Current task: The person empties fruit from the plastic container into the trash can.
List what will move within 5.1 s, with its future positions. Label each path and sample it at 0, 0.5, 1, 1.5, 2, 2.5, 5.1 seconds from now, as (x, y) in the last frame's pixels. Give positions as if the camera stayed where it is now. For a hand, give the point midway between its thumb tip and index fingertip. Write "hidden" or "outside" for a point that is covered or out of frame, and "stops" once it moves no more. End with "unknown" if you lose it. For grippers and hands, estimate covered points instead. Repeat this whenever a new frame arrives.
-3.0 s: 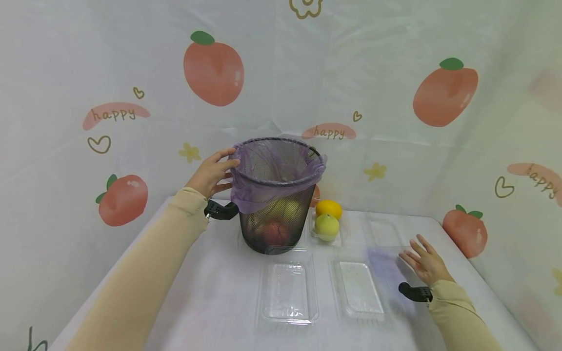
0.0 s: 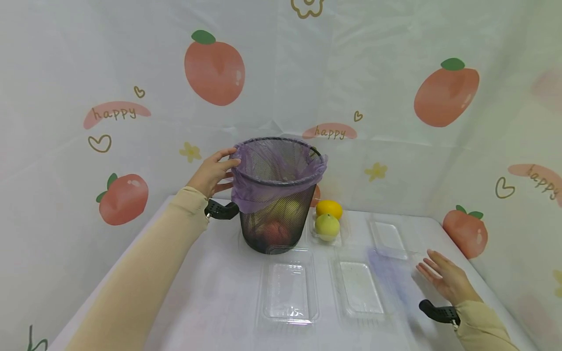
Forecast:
clear plastic container: (328, 228) (328, 228) (328, 228) (328, 228) (328, 228) (328, 228) (340, 219)
pale green pear: (327, 227) (327, 227) (327, 227) (327, 227) (327, 227) (327, 227) (340, 221)
yellow lemon: (329, 210) (329, 210) (329, 210) (329, 210) (329, 210) (329, 210) (341, 204)

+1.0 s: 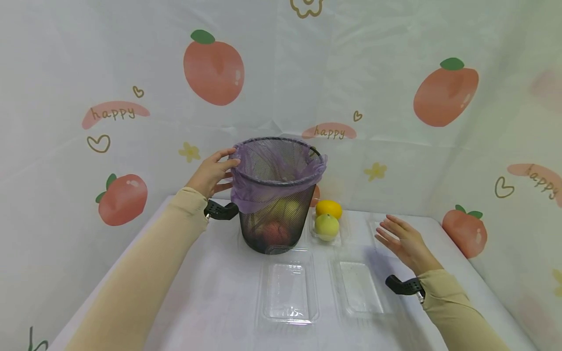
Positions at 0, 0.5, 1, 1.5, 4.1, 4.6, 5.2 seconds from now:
clear plastic container: (328, 228) (328, 228) (328, 228) (328, 228) (340, 219) (348, 217) (359, 213)
pale green pear: (327, 227) (327, 227) (327, 227) (327, 227) (339, 221) (347, 220) (357, 217)
yellow lemon: (328, 210) (328, 210) (328, 210) (328, 210) (340, 204) (347, 201) (357, 197)
right hand: (386, 219) (363, 214) (355, 221) (347, 226) (365, 218) unknown

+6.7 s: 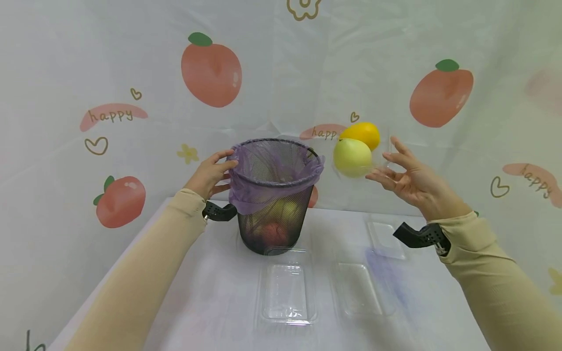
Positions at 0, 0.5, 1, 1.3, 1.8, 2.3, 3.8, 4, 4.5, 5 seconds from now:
clear plastic container: (358, 153) (344, 135) (333, 130) (326, 129) (321, 130) (317, 130) (360, 141) (363, 154) (363, 187) (345, 209)
pale green pear: (352, 157) (337, 143) (323, 143) (318, 145) (316, 149) (314, 149) hidden hidden hidden hidden
yellow lemon: (360, 137) (347, 117) (333, 114) (324, 115) (316, 116) (312, 116) (283, 196) stops
right hand: (388, 145) (368, 123) (344, 120) (335, 121) (327, 125) (321, 125) (387, 143) (392, 158) (385, 187) (364, 205)

